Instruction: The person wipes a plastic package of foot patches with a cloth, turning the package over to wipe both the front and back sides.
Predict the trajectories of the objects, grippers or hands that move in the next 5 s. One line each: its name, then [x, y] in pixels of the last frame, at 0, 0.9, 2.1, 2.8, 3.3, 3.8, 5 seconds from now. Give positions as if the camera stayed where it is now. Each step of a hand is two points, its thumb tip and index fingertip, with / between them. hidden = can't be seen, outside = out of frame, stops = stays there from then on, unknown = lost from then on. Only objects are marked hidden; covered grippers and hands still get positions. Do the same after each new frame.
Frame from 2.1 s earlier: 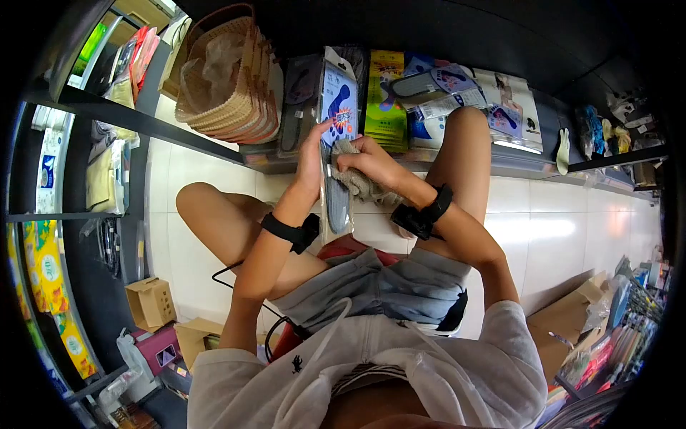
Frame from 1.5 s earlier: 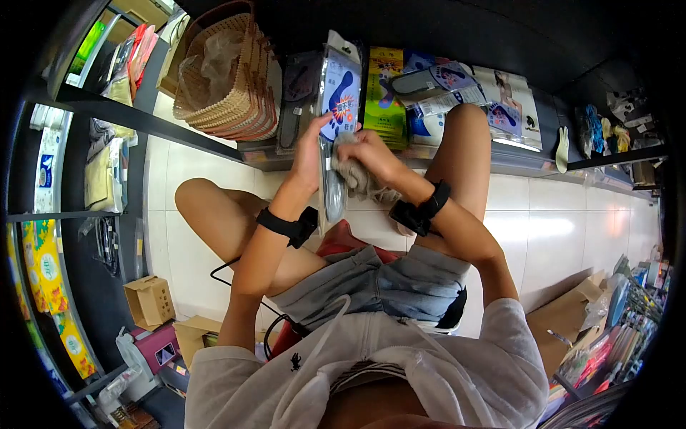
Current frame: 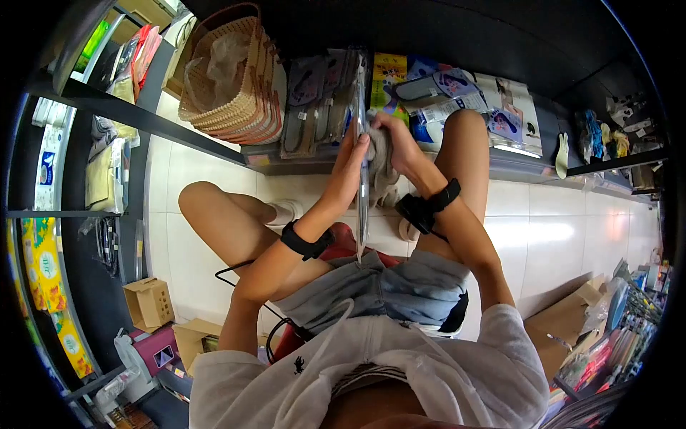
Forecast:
plastic insole package with blue foot print: [361, 150] [381, 160] [380, 173] [380, 172] [375, 167] [377, 162] [363, 140]
gray wiping cloth: [381, 161] [397, 148] [416, 142] [416, 151] [409, 148] [403, 152] [374, 162]
left hand: [362, 133]/[362, 120] [386, 158]/[378, 126] [380, 181]/[385, 151] [381, 184]/[388, 158] [381, 162]/[386, 140] [383, 156]/[384, 130] [347, 122]/[374, 123]
right hand: [378, 116]/[377, 121] [396, 104]/[393, 108] [424, 100]/[423, 103] [420, 96]/[417, 105] [413, 106]/[403, 107] [405, 113]/[401, 116] [364, 137]/[363, 149]

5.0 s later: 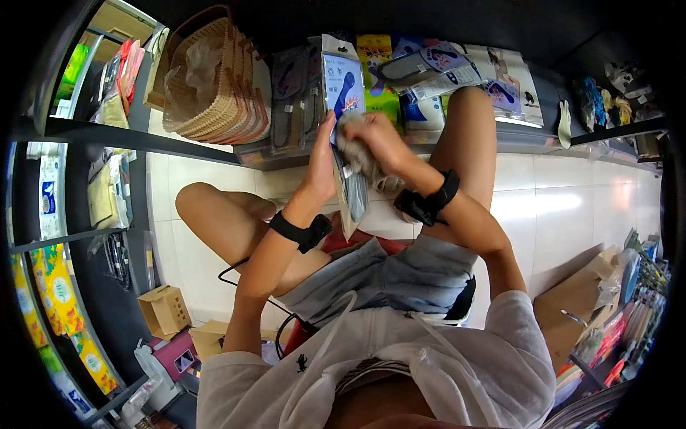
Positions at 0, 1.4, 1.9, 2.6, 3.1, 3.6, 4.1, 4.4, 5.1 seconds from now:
plastic insole package with blue foot print: [344, 129] [336, 130] [327, 132] [319, 124] [334, 111] [328, 108] [322, 113] [322, 115] [316, 127]
gray wiping cloth: [359, 150] [368, 146] [358, 157] [358, 158] [369, 147] [350, 164] [339, 168] [343, 160] [335, 177]
left hand: [325, 112]/[355, 109] [330, 115]/[354, 115] [317, 117]/[343, 108] [303, 115]/[327, 102] [321, 115]/[350, 115] [318, 115]/[345, 106] [313, 114]/[337, 106] [320, 118]/[338, 114] [307, 119]/[329, 121]
right hand: [345, 125]/[346, 138] [358, 107]/[356, 118] [342, 132]/[345, 142] [341, 126]/[346, 140] [361, 105]/[360, 112] [344, 129]/[345, 140] [329, 158]/[337, 164] [333, 151]/[339, 157] [324, 178]/[337, 178]

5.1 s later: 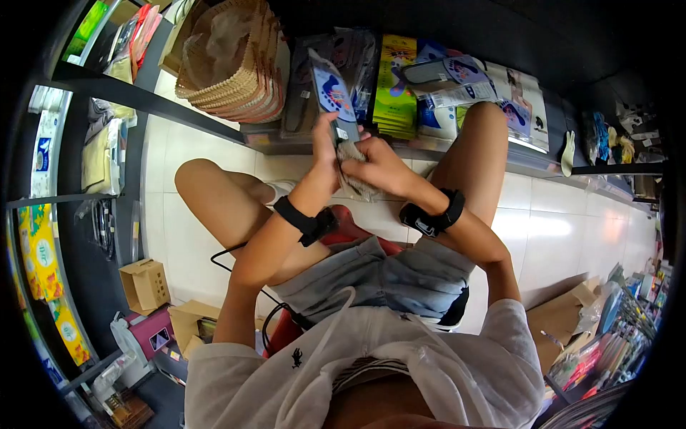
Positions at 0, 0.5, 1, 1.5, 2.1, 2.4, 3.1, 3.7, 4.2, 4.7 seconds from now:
plastic insole package with blue foot print: [340, 116] [339, 111] [358, 115] [349, 108] [345, 116] [361, 113] [346, 102] [363, 95] [382, 94] [398, 104]
gray wiping cloth: [353, 168] [350, 168] [377, 153] [351, 167] [343, 176] [359, 163] [349, 167] [377, 155] [376, 153] [416, 133]
left hand: [333, 106]/[352, 112] [330, 101]/[349, 108] [339, 99]/[364, 103] [333, 109]/[358, 111] [326, 115]/[351, 117] [344, 112]/[360, 120] [329, 94]/[355, 97] [337, 93]/[362, 94] [347, 102]/[370, 106] [372, 133]/[393, 118]
right hand: [342, 168]/[353, 170] [341, 164]/[354, 168] [364, 114]/[363, 127] [340, 161]/[348, 166] [331, 174]/[343, 177] [348, 137]/[350, 150] [339, 160]/[340, 163] [361, 130]/[366, 139] [371, 119]/[370, 132] [438, 75]/[427, 79]

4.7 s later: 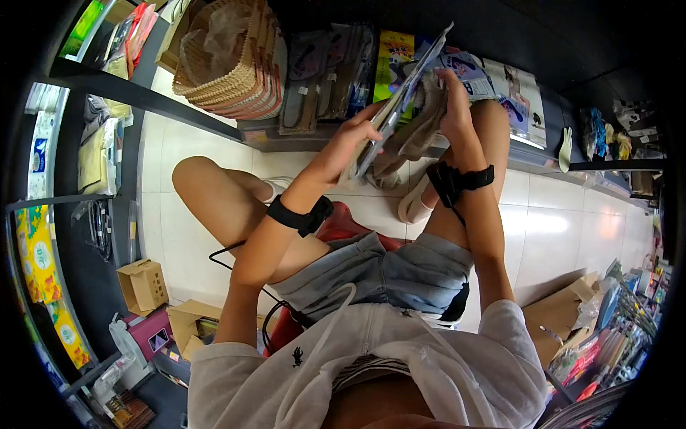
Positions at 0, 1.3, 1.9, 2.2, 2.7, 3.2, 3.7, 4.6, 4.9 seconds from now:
plastic insole package with blue foot print: [399, 99] [350, 141] [376, 152] [382, 160] [377, 165] [375, 155] [368, 150] [363, 139] [375, 143]
gray wiping cloth: [416, 129] [402, 154] [393, 130] [403, 136] [403, 130] [394, 137] [385, 142] [381, 138] [391, 150]
left hand: [373, 128]/[393, 113] [301, 94]/[367, 76] [397, 144]/[364, 72] [406, 167]/[384, 99] [403, 173]/[382, 103] [399, 160]/[378, 95] [388, 137]/[362, 82] [361, 94]/[340, 74] [380, 108]/[361, 83]
right hand: [437, 71]/[426, 75] [380, 148]/[363, 134] [390, 106]/[383, 107] [400, 85]/[388, 91] [404, 91]/[399, 98] [393, 100]/[387, 104] [377, 111]/[373, 120] [370, 117]/[361, 119] [382, 102]/[374, 107]

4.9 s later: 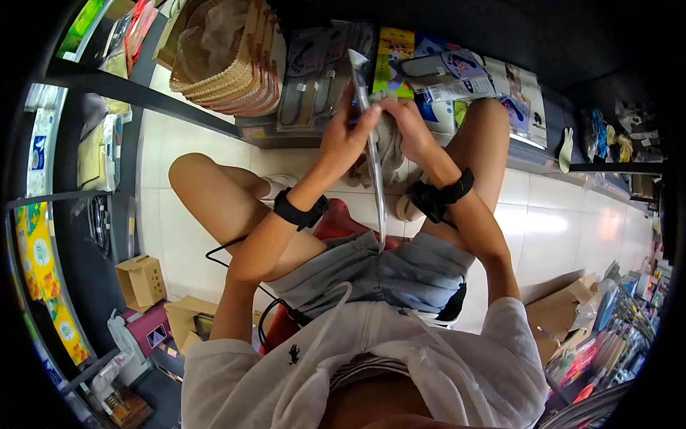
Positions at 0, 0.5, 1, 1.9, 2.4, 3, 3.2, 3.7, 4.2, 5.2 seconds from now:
plastic insole package with blue foot print: [372, 142] [360, 139] [331, 126] [349, 117] [344, 115] [331, 114] [314, 114] [301, 115] [308, 113] [469, 82]
gray wiping cloth: [388, 148] [375, 147] [354, 127] [374, 137] [374, 141] [361, 132] [337, 160] [341, 146] [348, 146] [444, 137]
left hand: [377, 106]/[358, 80] [346, 91]/[347, 86] [309, 70]/[320, 72] [344, 90]/[370, 90] [335, 87]/[360, 82] [308, 80]/[342, 74] [288, 82]/[326, 78] [270, 84]/[309, 79] [283, 77]/[312, 84] [319, 80]/[299, 76]
right hand: [379, 99]/[372, 105] [365, 111]/[360, 118] [333, 155]/[353, 131] [362, 108]/[358, 106] [359, 113]/[357, 117] [349, 128]/[359, 135] [325, 176]/[338, 169] [328, 167]/[352, 158] [336, 181]/[352, 156] [470, 95]/[462, 101]

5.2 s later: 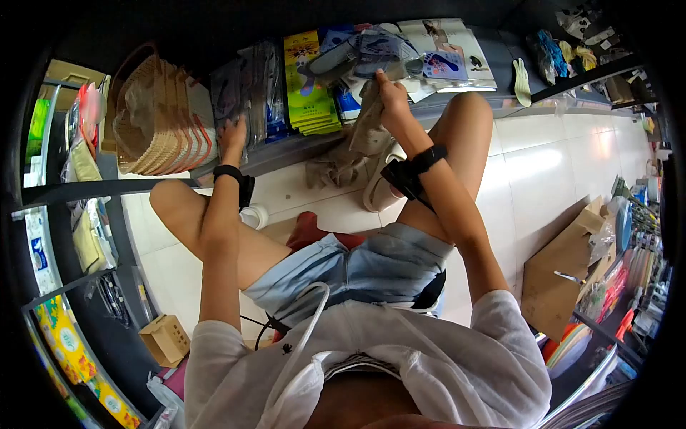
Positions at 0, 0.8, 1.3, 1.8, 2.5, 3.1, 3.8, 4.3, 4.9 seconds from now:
plastic insole package with blue foot print: [377, 56] [353, 56] stops
gray wiping cloth: [369, 121] [332, 139] [314, 137] [309, 140] [307, 144] [305, 160] [300, 144] [303, 133] [312, 123]
plastic insole package with blue foot print: [228, 102] [231, 119] [233, 112] [236, 114] [242, 114] [232, 139] [270, 148] [271, 154] [278, 167]
left hand: [243, 113]/[227, 115] [247, 134]/[224, 149] [224, 123]/[223, 120] [225, 127]/[226, 124] [226, 112]/[235, 108] [183, 124]/[219, 107] [273, 136]/[287, 130] [280, 145]/[287, 156] [287, 165]/[291, 142]
right hand: [378, 69]/[374, 78] [306, 93]/[305, 100] [283, 94]/[287, 101] [278, 102]/[281, 103] [267, 133]/[278, 119] [268, 150]/[267, 135] [281, 91]/[280, 98] [288, 80]/[286, 91] [301, 74]/[293, 78]

